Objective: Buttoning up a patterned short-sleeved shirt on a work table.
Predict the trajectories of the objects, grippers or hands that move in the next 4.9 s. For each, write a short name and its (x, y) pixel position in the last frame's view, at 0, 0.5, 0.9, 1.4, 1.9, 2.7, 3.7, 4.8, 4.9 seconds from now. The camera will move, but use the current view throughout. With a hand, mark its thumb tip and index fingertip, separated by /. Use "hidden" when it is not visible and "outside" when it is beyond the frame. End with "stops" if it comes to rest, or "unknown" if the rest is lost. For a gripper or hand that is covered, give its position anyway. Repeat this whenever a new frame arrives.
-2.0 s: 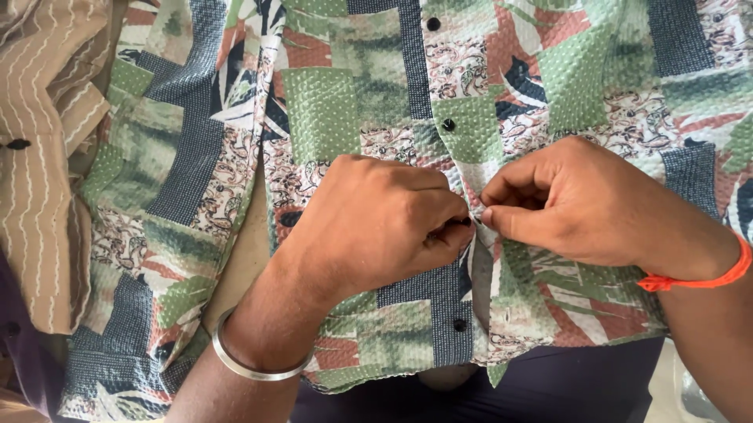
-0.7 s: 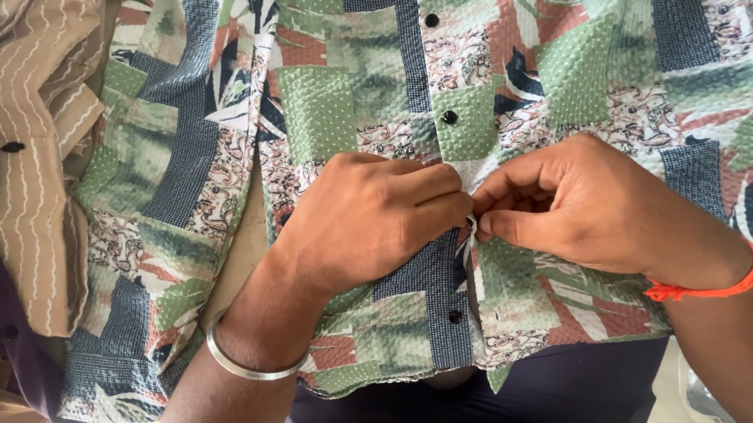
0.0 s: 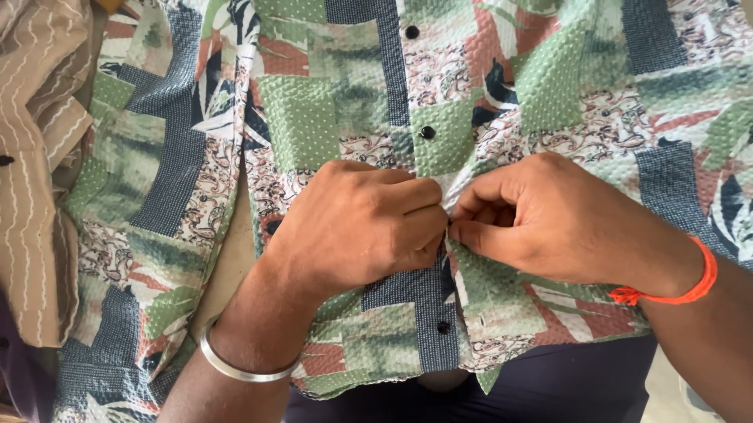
green patchwork-print shirt: (424, 153) (426, 138) (414, 159) (420, 151) (421, 151) (426, 146) (425, 136) (422, 149) (422, 149)
left hand: (440, 230)/(416, 225) (437, 215)/(430, 208) (414, 231)/(395, 231) (424, 239)/(417, 220) (420, 247)/(417, 242) (428, 237)/(407, 237) (431, 204)/(426, 204) (416, 243)/(400, 243) (417, 256)/(403, 247)
right hand: (454, 236)/(462, 232) (468, 216)/(453, 188) (469, 219)/(475, 213) (461, 204)/(474, 204) (457, 234)/(455, 218) (455, 226)/(454, 212) (468, 216)/(464, 203) (453, 235)/(438, 216) (449, 243)/(436, 227)

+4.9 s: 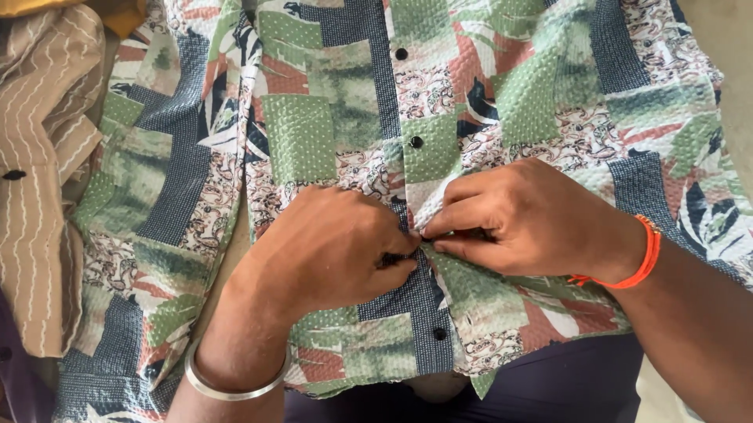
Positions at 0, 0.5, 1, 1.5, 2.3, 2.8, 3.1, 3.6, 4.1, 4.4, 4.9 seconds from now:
green patchwork-print shirt: (415, 162) (415, 163) (419, 161) (409, 136) (438, 161) (442, 180) (438, 183) stops
left hand: (412, 265)/(399, 257) (409, 270)/(411, 265) (406, 186)/(381, 128) (393, 135)/(363, 57) (438, 255)/(426, 127) (417, 291)/(426, 185) (432, 285)/(439, 261) (428, 286)/(431, 270) (433, 289)/(430, 272) (436, 284)/(428, 268) (435, 276)/(419, 267)
right hand: (442, 253)/(430, 237) (442, 253)/(431, 235) (456, 178)/(458, 152) (446, 130)/(452, 57) (485, 129)/(512, 80) (470, 303)/(521, 290) (501, 281)/(543, 274) (482, 313)/(512, 297) (447, 298)/(479, 298) (459, 282)/(497, 282) (465, 272)/(500, 286)

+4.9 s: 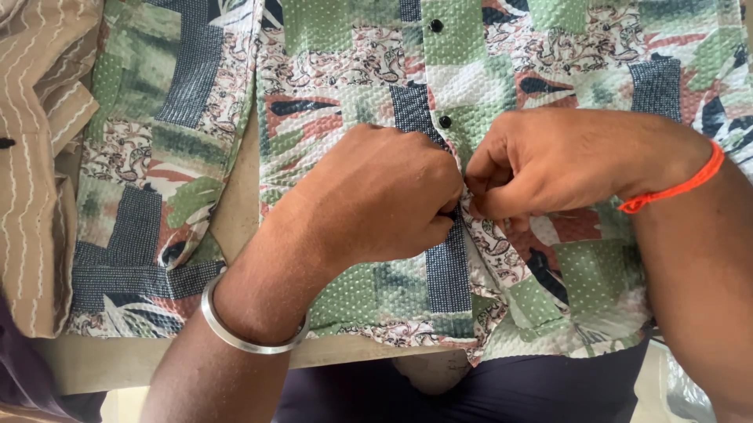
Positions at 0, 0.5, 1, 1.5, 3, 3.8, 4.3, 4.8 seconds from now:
green patchwork-print shirt: (442, 118) (445, 118) (447, 117) (447, 118) (454, 118) (464, 114) (467, 116) (470, 120)
left hand: (436, 219)/(420, 208) (447, 213)/(421, 209) (437, 205)/(418, 208) (444, 210)/(421, 207) (457, 209)/(456, 182) (461, 213)/(467, 188) (460, 209)/(466, 194) (452, 209)/(445, 182)
right hand: (468, 216)/(502, 233) (468, 219)/(498, 234) (465, 221)/(501, 238) (470, 224)/(500, 238) (486, 238)/(489, 227) (492, 225)/(503, 225) (489, 219)/(505, 220) (471, 216)/(502, 213)

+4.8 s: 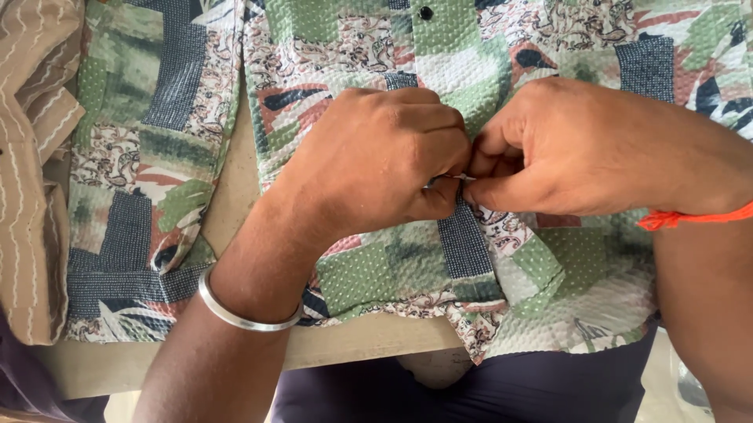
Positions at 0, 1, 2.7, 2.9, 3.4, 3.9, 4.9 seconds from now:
green patchwork-print shirt: (456, 100) (481, 123) (463, 59) (446, 35) (464, 43) (437, 51) (460, 66)
left hand: (445, 195)/(436, 168) (457, 114)/(460, 102) (366, 51)/outside (349, 70)/outside (378, 341)/(383, 262) (208, 333)/(200, 321) (291, 333)/(295, 325)
right hand: (465, 201)/(497, 198) (503, 101)/(488, 67) unknown

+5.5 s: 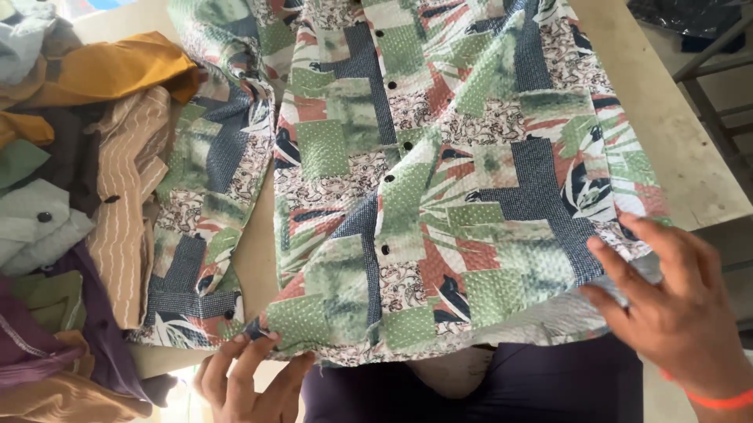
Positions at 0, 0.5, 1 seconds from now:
green patchwork-print shirt: (409, 159) (426, 176) (419, 158)
left hand: (299, 358)/(306, 353) (285, 379)/(263, 355) (318, 321)/(281, 293)
right hand: (587, 290)/(590, 240) (734, 294)/(728, 269) (695, 233)/(741, 195)

